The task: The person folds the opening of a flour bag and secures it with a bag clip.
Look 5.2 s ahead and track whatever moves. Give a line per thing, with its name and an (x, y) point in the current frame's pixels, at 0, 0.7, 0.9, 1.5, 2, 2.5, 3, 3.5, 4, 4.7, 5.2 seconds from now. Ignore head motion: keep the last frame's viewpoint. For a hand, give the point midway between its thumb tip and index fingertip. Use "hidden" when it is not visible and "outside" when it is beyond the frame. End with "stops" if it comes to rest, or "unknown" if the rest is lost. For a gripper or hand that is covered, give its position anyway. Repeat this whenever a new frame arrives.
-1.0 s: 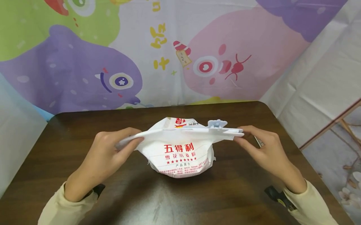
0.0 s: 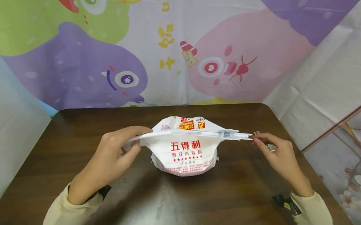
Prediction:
white bag clip with dark green pattern: (270, 148) (270, 148) (270, 148) (264, 149) (262, 149) (264, 150) (267, 153) (267, 156) (263, 156) (259, 151) (258, 148)
right hand: (250, 139) (266, 139) (265, 143) (264, 145) (262, 146) (264, 147) (266, 152) (266, 153) (260, 149) (259, 144) (263, 145)

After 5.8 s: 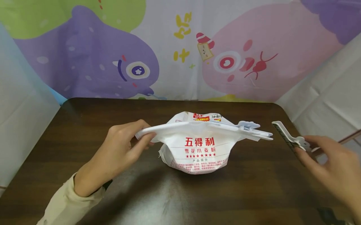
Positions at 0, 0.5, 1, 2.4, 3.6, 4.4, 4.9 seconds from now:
white bag clip with dark green pattern: (292, 141) (296, 139) (295, 136) (269, 132) (230, 119) (193, 110) (177, 110)
right hand: (292, 141) (296, 137) (298, 135) (276, 136) (237, 124) (207, 113) (191, 112)

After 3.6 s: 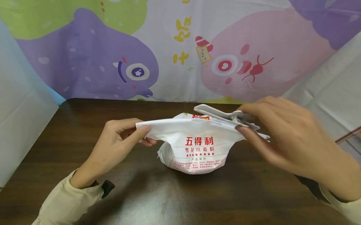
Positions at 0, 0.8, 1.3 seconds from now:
white bag clip with dark green pattern: (228, 117) (194, 109) (178, 108)
right hand: (235, 122) (207, 111) (191, 111)

